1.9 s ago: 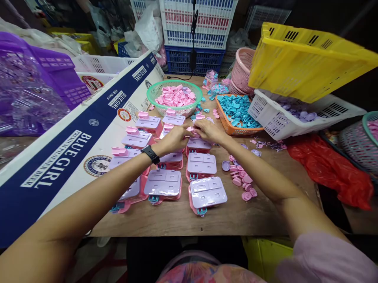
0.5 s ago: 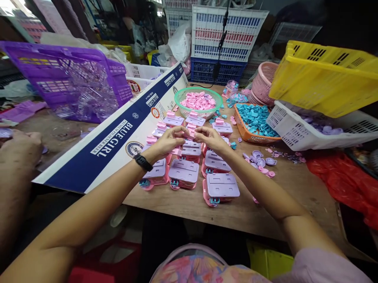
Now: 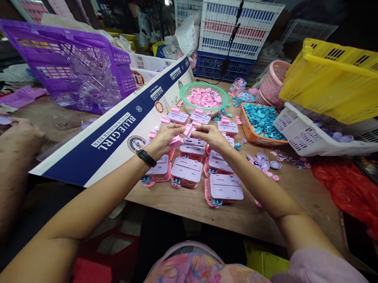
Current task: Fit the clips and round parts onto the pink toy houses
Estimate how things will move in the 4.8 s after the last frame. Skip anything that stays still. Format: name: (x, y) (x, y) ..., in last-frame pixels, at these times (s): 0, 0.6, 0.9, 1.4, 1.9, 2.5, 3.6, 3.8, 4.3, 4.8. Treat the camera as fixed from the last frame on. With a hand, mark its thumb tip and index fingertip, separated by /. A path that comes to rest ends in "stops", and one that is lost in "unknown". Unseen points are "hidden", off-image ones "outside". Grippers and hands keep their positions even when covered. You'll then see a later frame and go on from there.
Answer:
pink plastic clip: (188, 130) (188, 136) (187, 135) (187, 136) (189, 138) stops
pink plastic clip: hidden hidden hidden hidden hidden (217, 141) (221, 153) stops
pink plastic clip: hidden hidden hidden hidden hidden hidden hidden hidden (203, 157) (187, 160)
left hand: (192, 129)/(186, 129) (187, 137)/(184, 138) (187, 137)/(181, 139) (191, 140)/(181, 140) (192, 132)/(182, 136) (218, 139)/(212, 146) (207, 158)/(218, 153) (207, 157)/(219, 154) (211, 140)/(213, 139) (190, 149)/(189, 144)
right hand: (189, 133)/(190, 131) (194, 135)/(192, 137) (193, 135)/(190, 138) (192, 136)/(191, 140) (194, 134)/(191, 135) (221, 142)/(216, 139) (220, 155)/(220, 153) (220, 155)/(221, 155) (221, 157)/(219, 147) (190, 169)/(186, 153)

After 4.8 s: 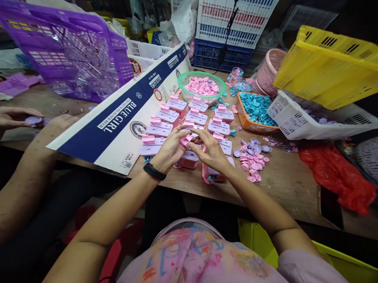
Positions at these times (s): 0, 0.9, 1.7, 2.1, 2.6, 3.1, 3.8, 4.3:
pink plastic clip: (186, 139) (182, 137) (178, 141) (181, 141) stops
pink plastic clip: hidden hidden hidden hidden hidden hidden (222, 126) (220, 155)
left hand: (189, 130)/(187, 125) (182, 136)/(182, 136) (171, 151)/(182, 141) (172, 150)/(184, 139) (175, 153)/(186, 139) (176, 149)/(185, 141) (186, 150)/(196, 142) (209, 162)/(224, 154)
right hand: (189, 145)/(185, 132) (183, 135)/(181, 129) (179, 142)/(176, 140) (183, 141)/(179, 137) (215, 89)/(212, 90) (203, 98)/(201, 96) (223, 122)/(223, 128) (221, 153)/(218, 156)

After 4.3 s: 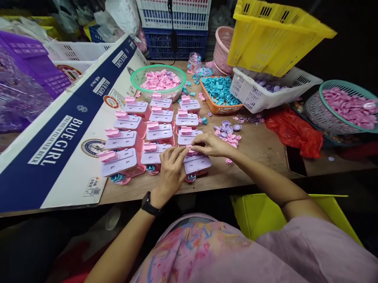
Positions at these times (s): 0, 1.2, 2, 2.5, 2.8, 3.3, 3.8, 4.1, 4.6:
handful of blue clips: hidden hidden hidden hidden (216, 91) (192, 92) (173, 97) (176, 92) (189, 98)
blue plastic clip: hidden hidden hidden hidden hidden hidden (181, 94) (192, 95) (196, 100)
left hand: (181, 161)/(192, 148) (182, 147)/(193, 147) (216, 96)/(219, 82) (219, 94)/(219, 88) (225, 85)/(224, 81) (200, 81)/(199, 79) (179, 90)/(176, 86) (180, 98)/(181, 95) (186, 103)/(193, 102)
right hand: (191, 148)/(190, 151) (203, 127)/(199, 124) (213, 109)/(214, 104) (221, 101)/(218, 101) (223, 89)/(220, 85) (199, 87)/(195, 80) (181, 94)/(178, 92) (193, 94)/(193, 96) (194, 99)/(197, 101)

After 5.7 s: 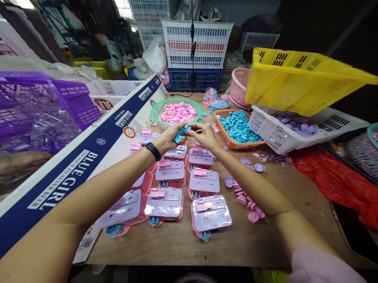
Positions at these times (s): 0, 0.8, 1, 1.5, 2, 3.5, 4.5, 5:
handful of blue clips: (180, 135) (169, 125) (172, 130) (173, 131) (173, 132) hidden hidden (130, 150)
blue plastic clip: (187, 129) (179, 126) (181, 129) (181, 130) (181, 132) hidden hidden hidden
left hand: (187, 122)/(188, 127) (172, 129)/(172, 130) (173, 135)/(177, 132) (172, 136)/(177, 135) (171, 137)/(176, 136) (143, 134)/(148, 130) (147, 130)/(150, 130) (124, 130)/(132, 133)
right hand: (187, 130)/(186, 128) (177, 134)/(183, 131) (181, 130)/(184, 132) (177, 131)/(183, 131) (180, 131)/(184, 133) (157, 128)/(156, 131) (158, 130)/(156, 129) (128, 142)/(126, 143)

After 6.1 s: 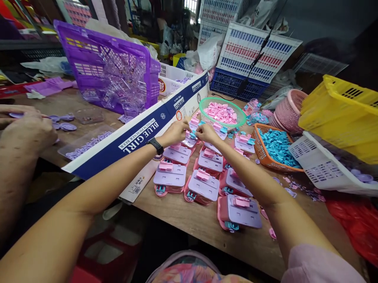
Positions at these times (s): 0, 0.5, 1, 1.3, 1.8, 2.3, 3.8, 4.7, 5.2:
blue plastic clip: hidden hidden hidden hidden (217, 131) (225, 142) stops
handful of blue clips: hidden hidden hidden hidden hidden hidden (277, 149) (239, 152) (222, 153)
left hand: (184, 132)/(192, 134) (184, 140)/(191, 141) (194, 127)/(198, 127) (192, 109)/(196, 118) (215, 125)/(216, 128) (213, 145)/(223, 147) (248, 160)/(247, 163) (242, 148)/(233, 144) (210, 140)/(201, 141)
right hand: (197, 133)/(197, 138) (197, 134)/(195, 135) (197, 133)/(196, 131) (202, 137)/(198, 134) (220, 134)/(216, 134) (226, 141)/(224, 142) (276, 151)/(275, 147) (238, 149)/(236, 140) (212, 139)/(218, 143)

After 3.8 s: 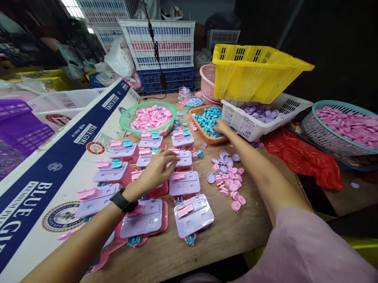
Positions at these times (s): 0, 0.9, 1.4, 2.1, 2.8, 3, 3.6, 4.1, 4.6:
handful of blue clips: (215, 126) (156, 163) (133, 179) hidden hidden (111, 183) (101, 199) hidden hidden
blue plastic clip: hidden hidden (104, 176) (102, 192) (105, 191) (104, 192) (100, 195) (97, 197) (97, 197)
blue plastic clip: hidden hidden hidden hidden hidden hidden (77, 225) (92, 229) (101, 223)
left hand: (177, 161)/(182, 162) (151, 161)/(146, 159) (109, 175)/(97, 183) (82, 210)/(100, 195) (88, 211)/(106, 204) (88, 204)/(96, 187) (76, 230)/(78, 217) (71, 250)/(89, 232) (81, 259)/(106, 226)
right hand: (214, 128)/(213, 124) (153, 162)/(150, 151) (104, 175)/(125, 169) (111, 183)/(112, 182) (111, 187)/(111, 183) (105, 193)/(101, 193) (72, 221)/(86, 209) (96, 217)/(102, 213) (100, 218)/(106, 212)

